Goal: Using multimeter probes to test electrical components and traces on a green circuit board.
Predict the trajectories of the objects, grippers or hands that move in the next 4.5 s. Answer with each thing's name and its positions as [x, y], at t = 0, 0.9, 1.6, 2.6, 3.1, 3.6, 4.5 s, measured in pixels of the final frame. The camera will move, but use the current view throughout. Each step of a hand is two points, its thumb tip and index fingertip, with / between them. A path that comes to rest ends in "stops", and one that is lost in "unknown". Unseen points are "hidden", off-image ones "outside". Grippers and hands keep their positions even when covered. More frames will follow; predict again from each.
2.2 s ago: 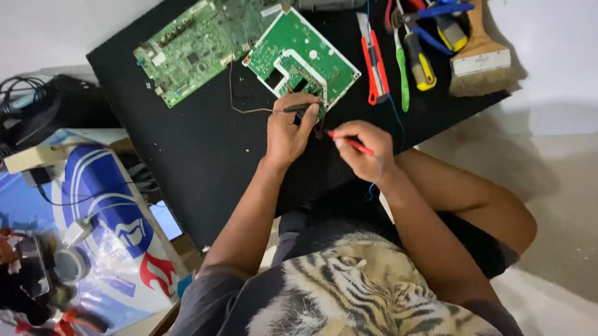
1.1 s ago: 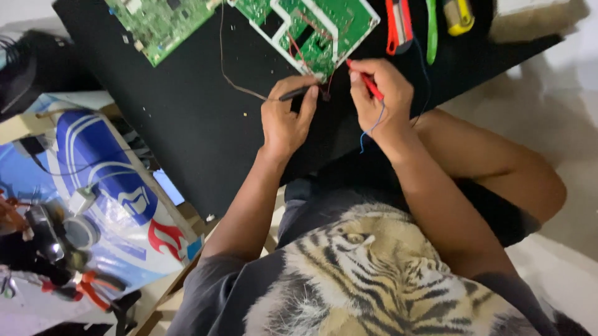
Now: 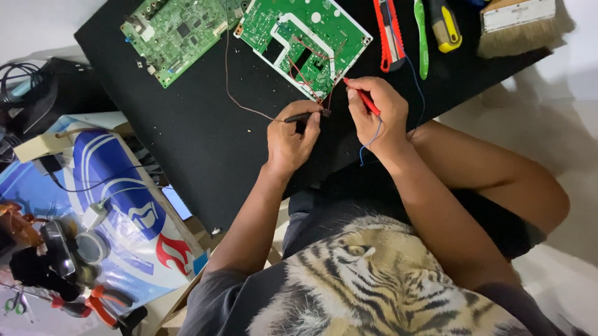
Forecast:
green circuit board with white border: [304, 39] [304, 39] [304, 39] [304, 39] [304, 39] [304, 39] [296, 28]
red multimeter probe: [363, 97] [360, 94] [360, 89] [361, 88] [359, 86] [359, 84] [364, 89]
black multimeter probe: [300, 117] [295, 111] [295, 108] [297, 103] [297, 103] [297, 102] [221, 56]
left hand: [316, 115]/[317, 108] [311, 112]/[314, 107] [311, 110]/[314, 105] [313, 105]/[314, 97] [313, 104]/[315, 95] [313, 105]/[315, 95] [223, 47]/[226, 31]
right hand: [351, 87]/[349, 84] [347, 84]/[344, 82] [348, 81]/[344, 79] [348, 79]/[343, 77] [345, 76]/[341, 74] [345, 77]/[341, 73] [339, 91]/[346, 75]

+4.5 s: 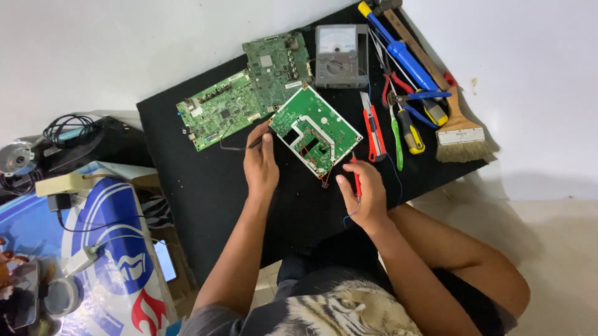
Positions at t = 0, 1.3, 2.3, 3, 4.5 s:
green circuit board with white border: [315, 132] [338, 139] [343, 127] stops
red multimeter probe: [357, 176] [380, 175] [351, 162] [345, 161] [349, 154]
black multimeter probe: [259, 139] [281, 151] [290, 130] [297, 137] [298, 131]
red utility knife: [373, 130] [384, 134] [391, 118] stops
left hand: [264, 134]/[266, 125] [294, 149]/[295, 142] [304, 133]/[305, 129] [309, 139]/[307, 135] [312, 134]/[311, 130]
right hand: [339, 176]/[346, 166] [352, 179]/[372, 164] [342, 152]/[340, 146] [334, 154]/[334, 154] [337, 149]/[334, 145]

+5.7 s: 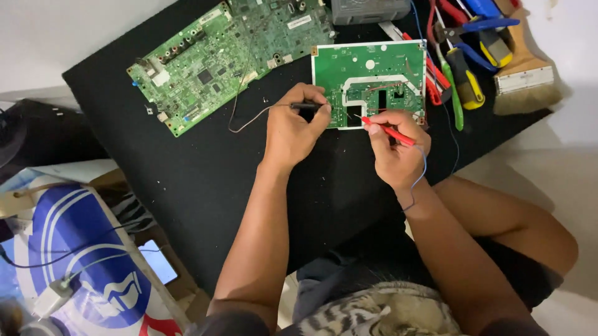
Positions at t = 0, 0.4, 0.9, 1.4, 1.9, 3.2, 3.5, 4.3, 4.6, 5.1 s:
red multimeter probe: [389, 131] [388, 134] [389, 135] [387, 131] [385, 125] [385, 128] [386, 127] [375, 141] [371, 136] [368, 132]
black multimeter probe: [306, 106] [308, 109] [309, 108] [309, 104] [308, 99] [307, 103] [307, 102] [296, 99] [301, 103] [304, 103]
left hand: [326, 106]/[324, 104] [326, 109]/[326, 106] [327, 108]/[327, 105] [329, 105]/[326, 102] [327, 101]/[325, 95] [327, 103]/[325, 98] [328, 104]/[325, 100] [314, 98]/[315, 94] [320, 102]/[318, 100] [321, 101]/[322, 98]
right hand: [372, 121]/[371, 122] [372, 126]/[369, 127] [370, 125]/[368, 125] [371, 124]/[368, 123] [369, 118]/[367, 119] [370, 121]/[368, 121] [370, 121]/[368, 121] [359, 133]/[358, 129] [359, 127]/[356, 125] [356, 126]/[353, 119]

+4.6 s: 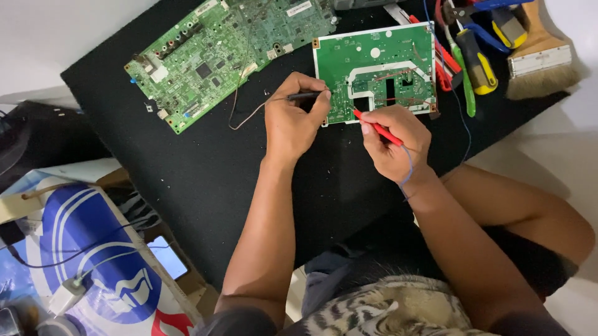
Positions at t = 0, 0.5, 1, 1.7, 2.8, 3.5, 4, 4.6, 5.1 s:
red multimeter probe: [378, 129] [375, 125] [375, 124] [374, 124] [374, 118] [375, 114] stops
right hand: [365, 119]/[362, 117] [362, 118]/[359, 111] [361, 117]/[359, 111] [362, 117]/[358, 112] [362, 111]/[358, 108] [365, 108]/[359, 98] stops

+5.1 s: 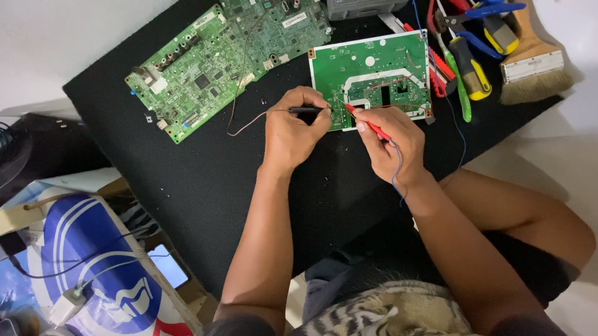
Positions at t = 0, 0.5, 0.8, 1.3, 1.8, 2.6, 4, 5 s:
left hand: [326, 111]/[324, 107] [325, 111]/[325, 107] [326, 111]/[324, 108] [321, 108]/[319, 106] [321, 110]/[320, 109] [322, 110]/[320, 108] [317, 103]/[316, 101] [319, 101]/[319, 99]

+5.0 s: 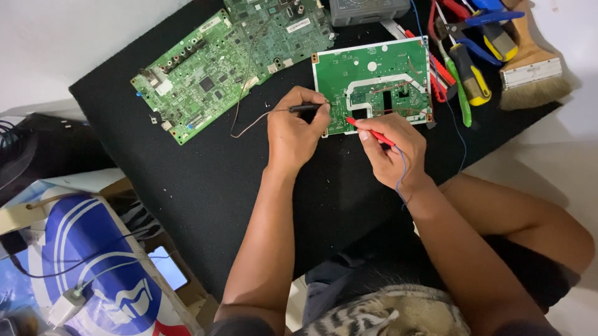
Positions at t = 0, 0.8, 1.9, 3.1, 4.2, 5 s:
red multimeter probe: [372, 133] [375, 133] [411, 143] [400, 155] stops
black multimeter probe: [305, 107] [307, 107] [319, 114] [326, 119] [329, 128] [328, 127]
left hand: [322, 106]/[322, 104] [323, 106]/[325, 104] [337, 113]/[337, 110] [340, 123]/[342, 116] [346, 131]/[344, 124] [345, 134]/[344, 125]
right hand: [363, 127]/[357, 123] [366, 127]/[360, 125] [398, 129]/[397, 127] [388, 143]/[388, 143] [384, 146]/[382, 149] [383, 148]/[386, 147]

